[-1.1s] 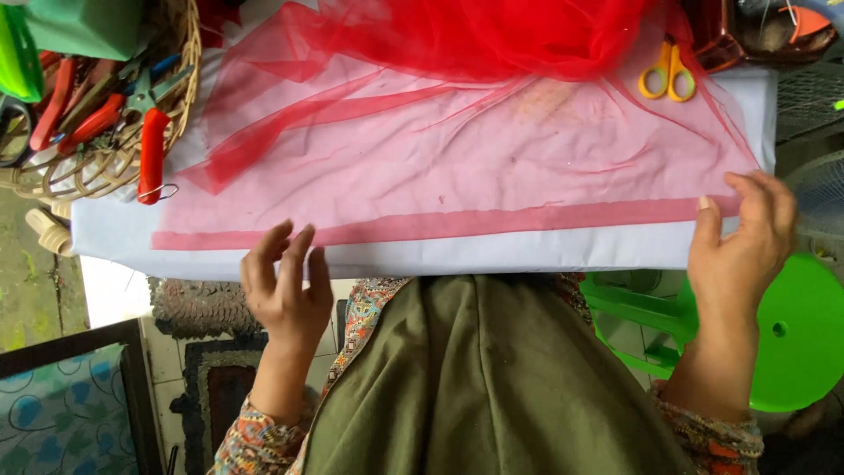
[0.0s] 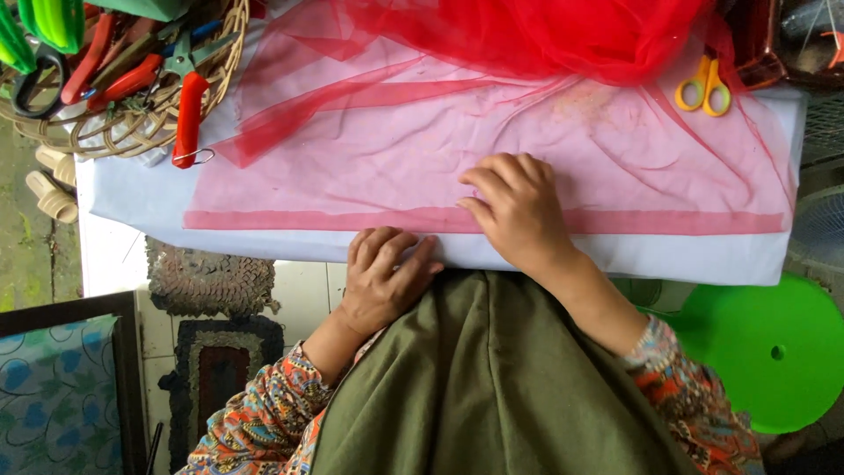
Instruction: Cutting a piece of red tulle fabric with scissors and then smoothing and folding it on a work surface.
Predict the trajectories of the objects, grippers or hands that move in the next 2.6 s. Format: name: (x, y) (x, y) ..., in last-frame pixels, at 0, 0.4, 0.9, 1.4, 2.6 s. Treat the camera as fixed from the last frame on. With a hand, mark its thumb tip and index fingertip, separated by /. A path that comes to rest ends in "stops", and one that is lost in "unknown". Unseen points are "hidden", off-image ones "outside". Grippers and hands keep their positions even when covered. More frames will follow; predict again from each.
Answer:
left hand: (436, 262)/(432, 243) (444, 259)/(443, 227) (454, 260)/(447, 218) (467, 267)/(446, 221) (294, 221)/(269, 220)
right hand: (464, 200)/(466, 181) (458, 186)/(466, 183) (455, 176)/(465, 177) (482, 222)/(473, 221) (485, 236)/(470, 231)

